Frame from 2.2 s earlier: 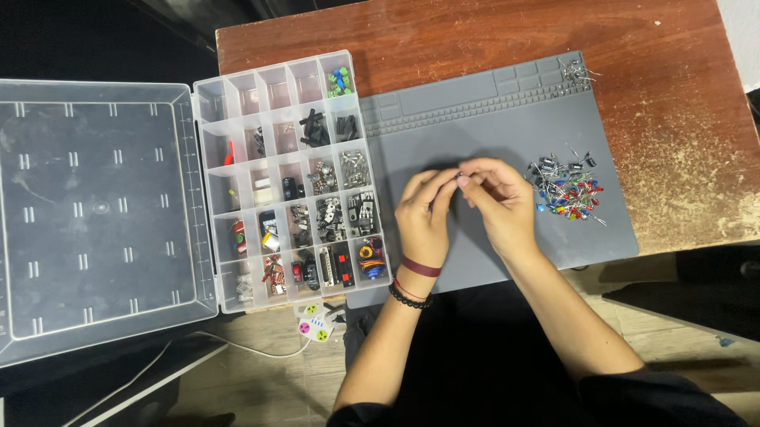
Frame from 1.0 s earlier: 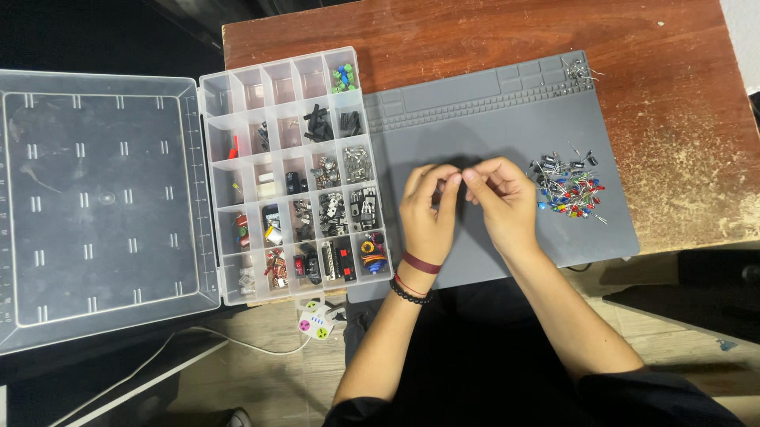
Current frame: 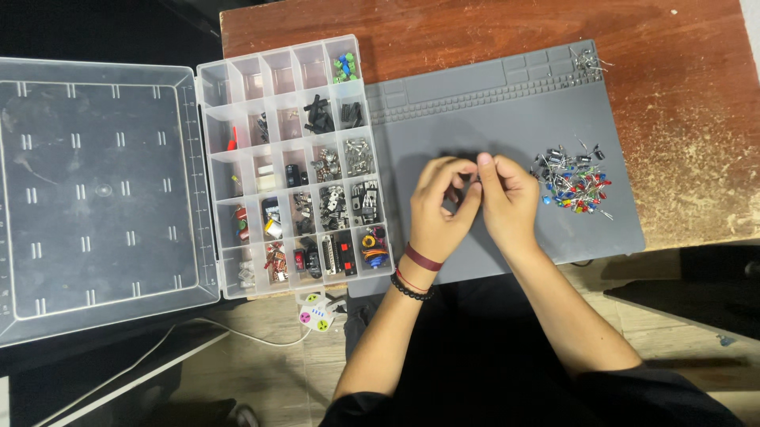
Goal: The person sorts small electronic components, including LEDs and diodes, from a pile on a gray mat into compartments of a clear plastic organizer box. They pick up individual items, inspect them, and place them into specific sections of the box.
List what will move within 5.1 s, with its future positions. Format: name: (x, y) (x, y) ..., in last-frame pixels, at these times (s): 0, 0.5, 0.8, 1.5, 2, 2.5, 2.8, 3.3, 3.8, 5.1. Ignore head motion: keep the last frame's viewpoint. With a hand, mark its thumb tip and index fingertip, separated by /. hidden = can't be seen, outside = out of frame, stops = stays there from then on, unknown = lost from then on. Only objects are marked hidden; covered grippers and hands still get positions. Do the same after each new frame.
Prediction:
small black capacitor: (466, 170) (463, 170) (457, 171) (481, 163) (458, 174) (454, 176) (470, 170) (472, 167) (473, 167) hidden
left hand: (478, 181)/(474, 169) (456, 169)/(455, 169) (447, 166)/(451, 174) (467, 177)/(469, 153) (445, 168)/(455, 173) (443, 168)/(448, 193) (448, 167)/(459, 173) (465, 172)/(468, 159) (467, 174)/(472, 161) (458, 188)/(458, 187)
right hand: (483, 155)/(471, 182) (471, 162)/(463, 173) (448, 184)/(445, 160) (481, 166)/(475, 160) (470, 165)/(462, 176) (455, 177)/(450, 165) (469, 173)/(470, 162) (477, 165)/(483, 171) (478, 160)/(468, 181) (287, 156)/(289, 145)

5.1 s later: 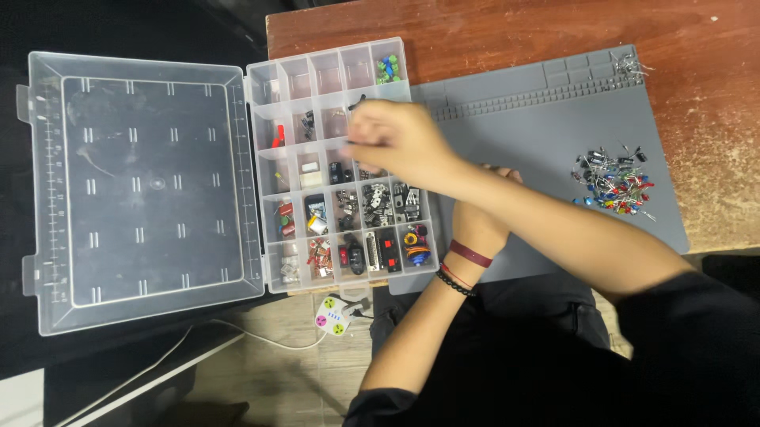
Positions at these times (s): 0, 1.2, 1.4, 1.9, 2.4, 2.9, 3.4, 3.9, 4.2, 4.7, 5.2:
small black capacitor: (595, 155) (595, 155) (600, 154) (597, 162) (614, 130) (507, 149) (504, 163) (493, 171) (499, 164) (507, 171) (497, 167)
left hand: (503, 187)/(502, 186) (515, 176)/(519, 189) (517, 176)/(522, 188) (516, 176)/(521, 188) (506, 169)/(520, 177) (483, 165)/(496, 152) (500, 165)/(503, 158) (486, 163)/(492, 164) (499, 165)/(502, 159) (508, 166)/(513, 166) (493, 165)/(499, 167)
right hand: (345, 150)/(350, 140) (612, 164)/(610, 147) (610, 160)/(605, 150) (607, 168)/(603, 160) (625, 133)/(620, 131) (514, 151)/(520, 148) (510, 160)/(511, 149) (495, 177)/(498, 161) (509, 164)/(504, 160) (520, 157)/(514, 193) (505, 167)/(502, 159)

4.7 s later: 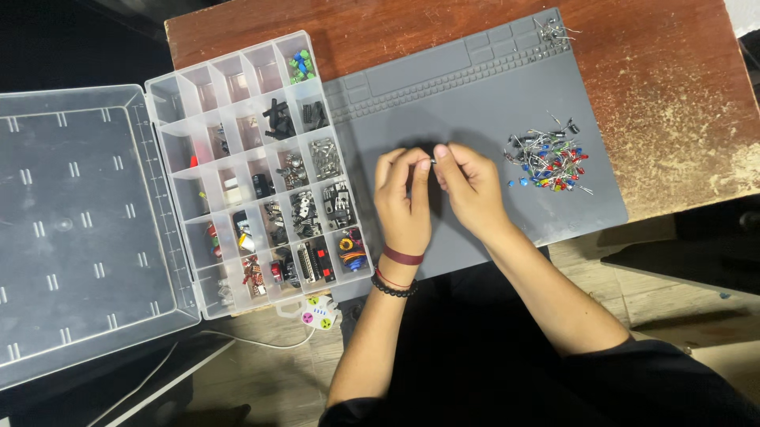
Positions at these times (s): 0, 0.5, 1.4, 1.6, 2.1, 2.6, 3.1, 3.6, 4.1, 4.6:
small black capacitor: (432, 160) (420, 158) (427, 158) (430, 161) (421, 158) (429, 165) (416, 161) (434, 154) stops
left hand: (422, 159)/(429, 158) (407, 159)/(415, 161) (420, 161)/(425, 163) (418, 163)/(423, 164) (412, 163)/(417, 164) (419, 162)/(424, 168) (404, 160)/(411, 165) (428, 161)/(430, 156) (442, 165)/(439, 145) (430, 161)/(424, 147)
right hand: (439, 145)/(440, 183) (423, 159)/(419, 151) (431, 151)/(428, 173) (439, 150)/(428, 163) (428, 155)/(419, 154) (437, 150)/(433, 179) (423, 158)/(414, 150) (443, 143)/(442, 170) (452, 140)/(436, 161) (444, 157)/(427, 157)

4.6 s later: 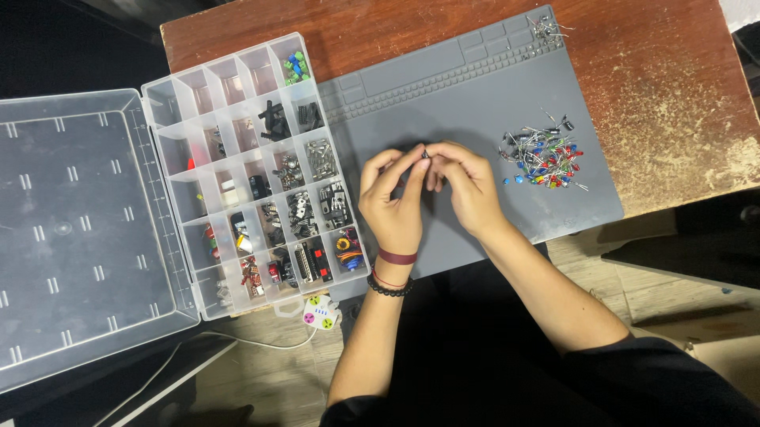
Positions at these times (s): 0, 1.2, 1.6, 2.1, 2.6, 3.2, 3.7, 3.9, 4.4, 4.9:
left hand: (424, 160)/(418, 147) (410, 158)/(417, 144) (415, 157)/(418, 143) (412, 157)/(415, 144) (411, 155)/(417, 151) (408, 157)/(416, 150) (418, 158)/(419, 151) (400, 160)/(412, 167) (395, 160)/(413, 164) (408, 158)/(416, 153)
right hand: (438, 156)/(422, 156) (418, 158)/(424, 151) (424, 155)/(428, 146) (422, 153)/(425, 147) (423, 152)/(424, 150) (424, 151)/(422, 145) (430, 149)/(423, 163) (424, 156)/(423, 150) (424, 153)/(422, 151) (437, 146)/(427, 148)

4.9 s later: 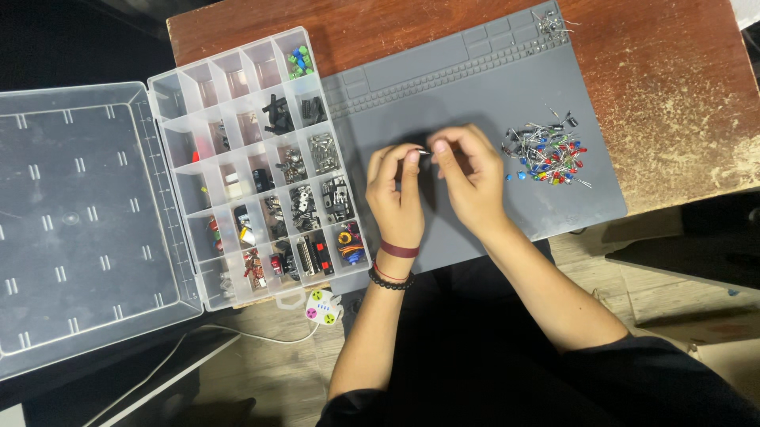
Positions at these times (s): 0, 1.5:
left hand: (410, 151)/(419, 147) (428, 155)/(425, 146)
right hand: (440, 140)/(430, 142) (440, 139)/(435, 168)

